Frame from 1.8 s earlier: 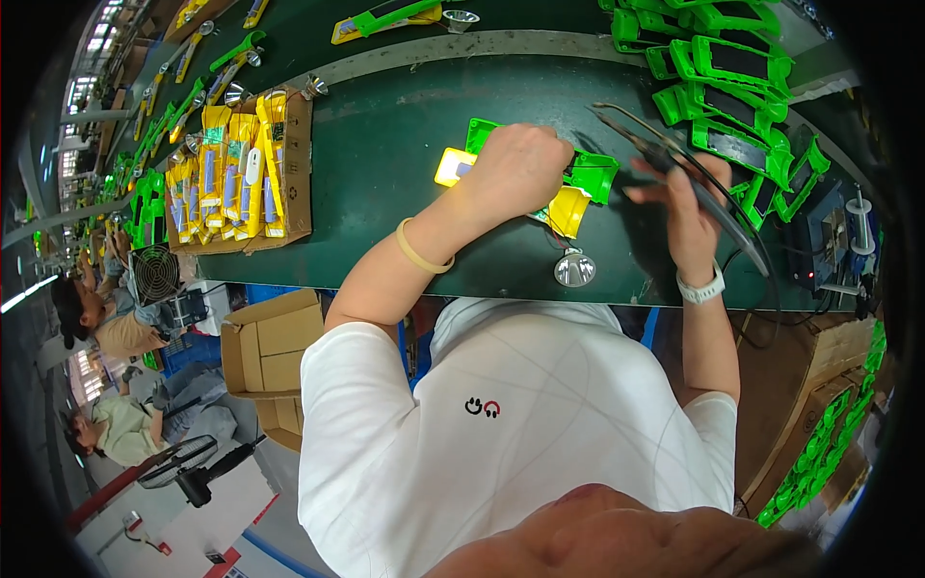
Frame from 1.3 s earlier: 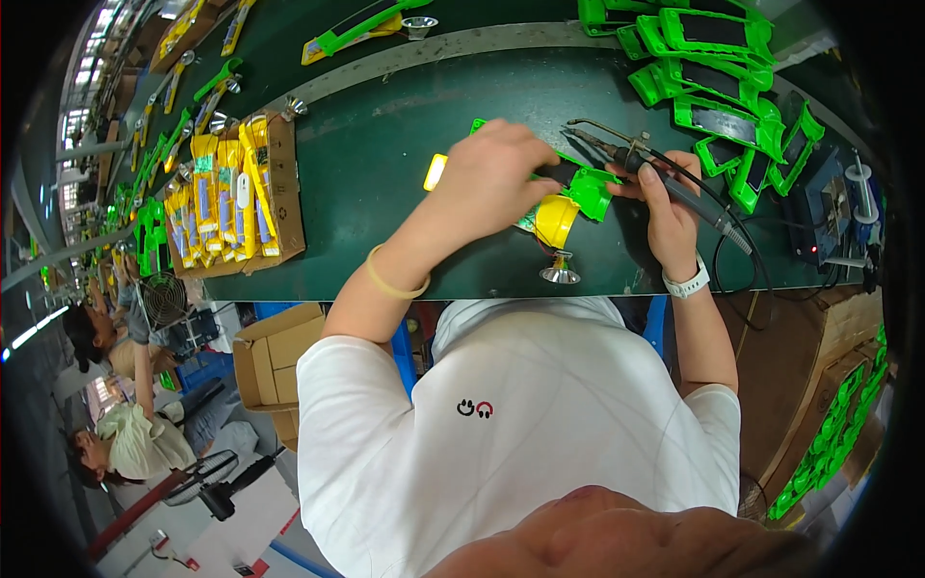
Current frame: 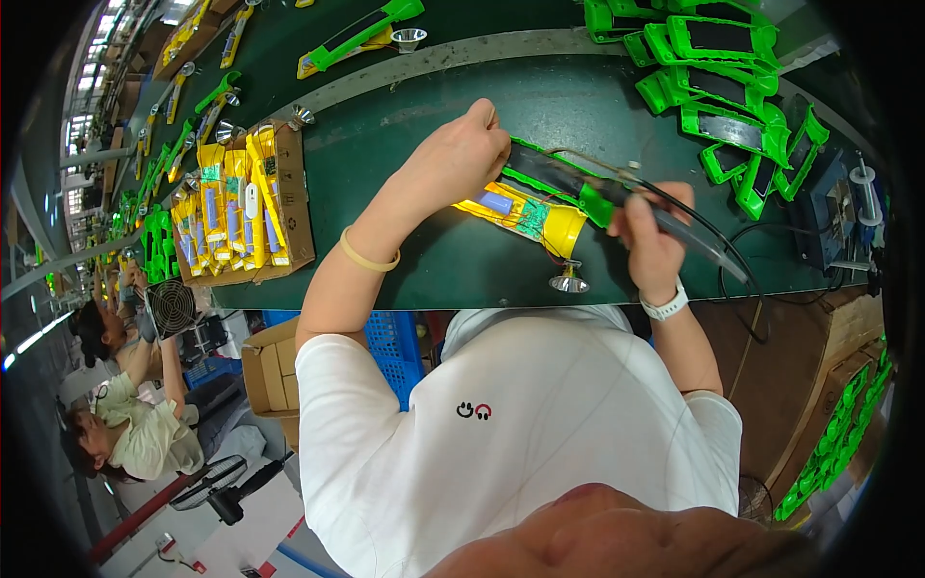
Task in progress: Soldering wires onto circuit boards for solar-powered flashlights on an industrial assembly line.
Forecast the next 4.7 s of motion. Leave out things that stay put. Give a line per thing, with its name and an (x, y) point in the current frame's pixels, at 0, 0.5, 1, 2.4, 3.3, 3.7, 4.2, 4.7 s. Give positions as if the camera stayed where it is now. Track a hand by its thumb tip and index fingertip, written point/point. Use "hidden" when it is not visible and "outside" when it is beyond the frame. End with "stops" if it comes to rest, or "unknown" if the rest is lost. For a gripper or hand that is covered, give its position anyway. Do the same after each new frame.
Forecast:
soldering iron: (653, 214) (784, 274) (826, 225) (681, 228) (684, 222) (647, 221) stops
green flashlight shell with solar panel: (546, 173) (585, 186) (597, 200) (378, 6) stops
green flashlight shell with solar panel: (734, 130) (734, 130) (734, 130) (579, 155) (512, 135) stops
yellow flashlight body with circuit board and reflector: hidden hidden hidden outside (505, 183) stops
left hand: (501, 160)/(495, 156) (475, 166)/(480, 158) (498, 148)/(509, 124) outside (504, 201)/(508, 187) (502, 194)/(503, 186) stops
right hand: (631, 202)/(646, 196) (790, 279)/(798, 253) (832, 212)/(829, 186) (687, 245)/(678, 210) (675, 213)/(686, 200) (619, 212)/(639, 202) stops

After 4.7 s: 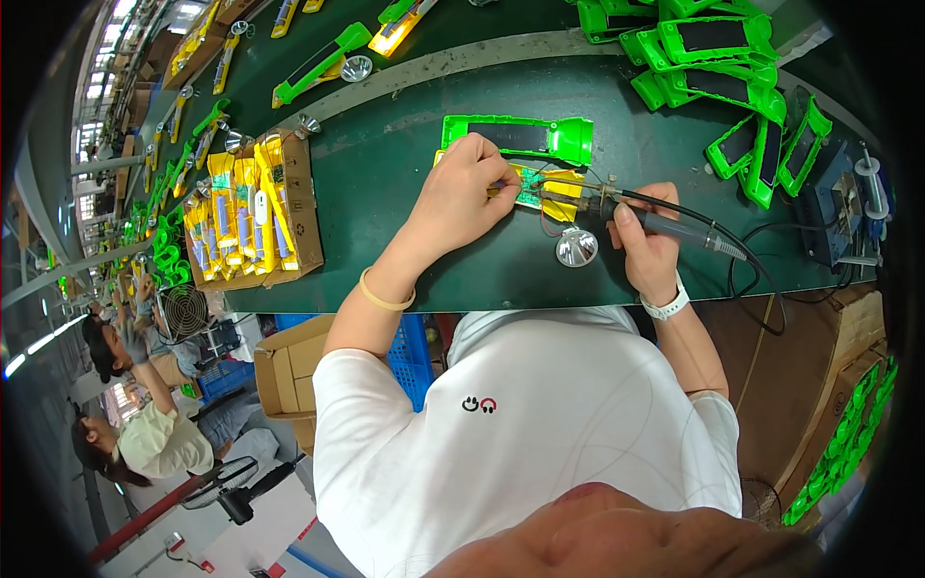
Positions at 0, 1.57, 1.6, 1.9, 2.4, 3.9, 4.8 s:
soldering iron: (646, 220) (658, 221) (658, 222) (647, 222) (689, 217) (671, 199) (666, 181)
green flashlight shell with solar panel: (516, 137) (516, 137) (516, 137) (516, 137) (516, 137) (526, 153) (530, 154)
yellow flashlight body with circuit board and reflector: (513, 185) (485, 191) stops
left hand: (509, 192)/(509, 183) (503, 202)/(517, 192) (502, 203)/(518, 193) (499, 206)/(515, 198) (507, 198)/(516, 186) (528, 171)/(535, 164) (532, 168)/(535, 162)
right hand: (618, 210)/(636, 200) (637, 212)/(653, 204) (635, 213)/(652, 205) (618, 215)/(638, 206) (688, 206)/(689, 200) (641, 190)/(661, 184) (647, 167)/(658, 153)

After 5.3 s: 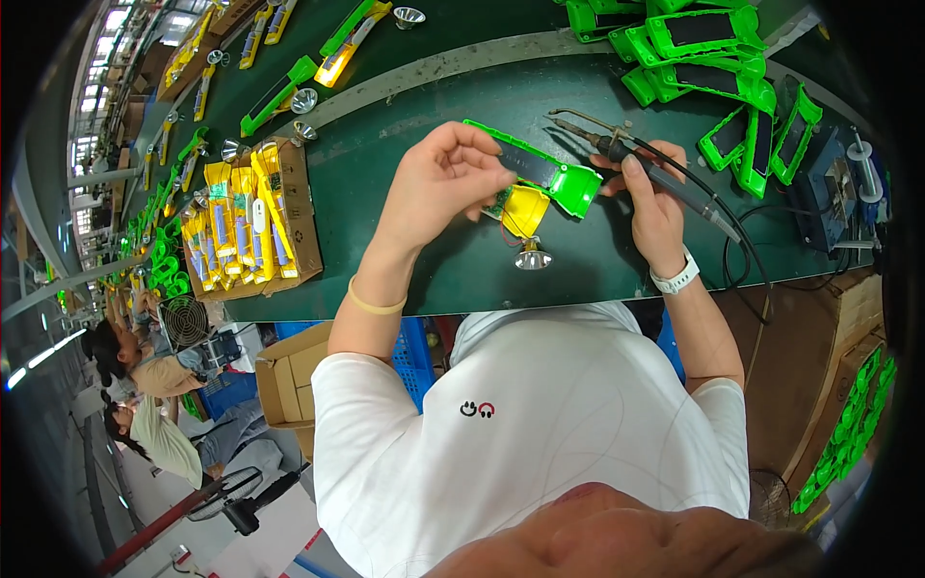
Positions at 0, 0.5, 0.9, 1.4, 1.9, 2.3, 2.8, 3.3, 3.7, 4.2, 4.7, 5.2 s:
soldering iron: (658, 175) (626, 177) (595, 182) (624, 192) (787, 251) (756, 230) (712, 252) (706, 195) (647, 215) (651, 197) (657, 177) (675, 214)
green flashlight shell with solar panel: (532, 166) (514, 162) (499, 160) (513, 164) (530, 169) (540, 169) (527, 174) (440, 134) outside (425, 3) stops
yellow flashlight body with circuit board and reflector: (488, 199) (488, 199) (488, 199) (488, 199) (488, 199) (488, 199) (488, 199) (438, 163) (416, 26) stops
green flashlight shell with solar panel: (757, 147) (757, 147) (757, 147) (757, 147) (757, 147) (703, 157) (675, 187) (639, 160) (583, 150) (543, 147) (533, 157) (526, 155)
green flashlight shell with solar panel: (727, 134) (727, 134) (727, 134) (727, 134) (727, 134) (663, 161) (622, 118) stops
yellow flashlight body with circuit board and reflector: hidden hidden hidden hidden hidden hidden hidden hidden outside outside (528, 205) (520, 196)
left hand: (503, 175)/(496, 157) (473, 161)/(475, 152) (468, 156)/(473, 150) unknown
right hand: (628, 162)/(638, 150) (597, 168)/(614, 161) (560, 176)/(578, 166) (599, 184)/(618, 173) (800, 268)/(799, 225) (781, 264)/(778, 210) (724, 285)/(721, 223) (720, 232)/(704, 169) (643, 235)/(638, 188) (653, 211)/(630, 188) (661, 184)/(645, 157) (657, 206)/(668, 194)

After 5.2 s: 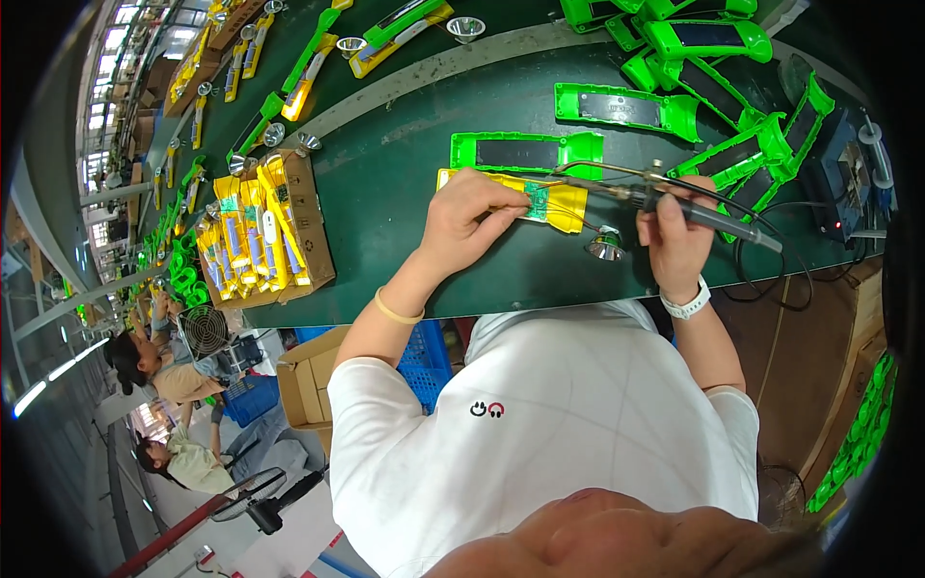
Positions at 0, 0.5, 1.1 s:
soldering iron: (682, 208) (651, 219) (678, 220)
right hand: (662, 201)/(674, 187) (617, 219)/(635, 203) (661, 210)/(667, 198)

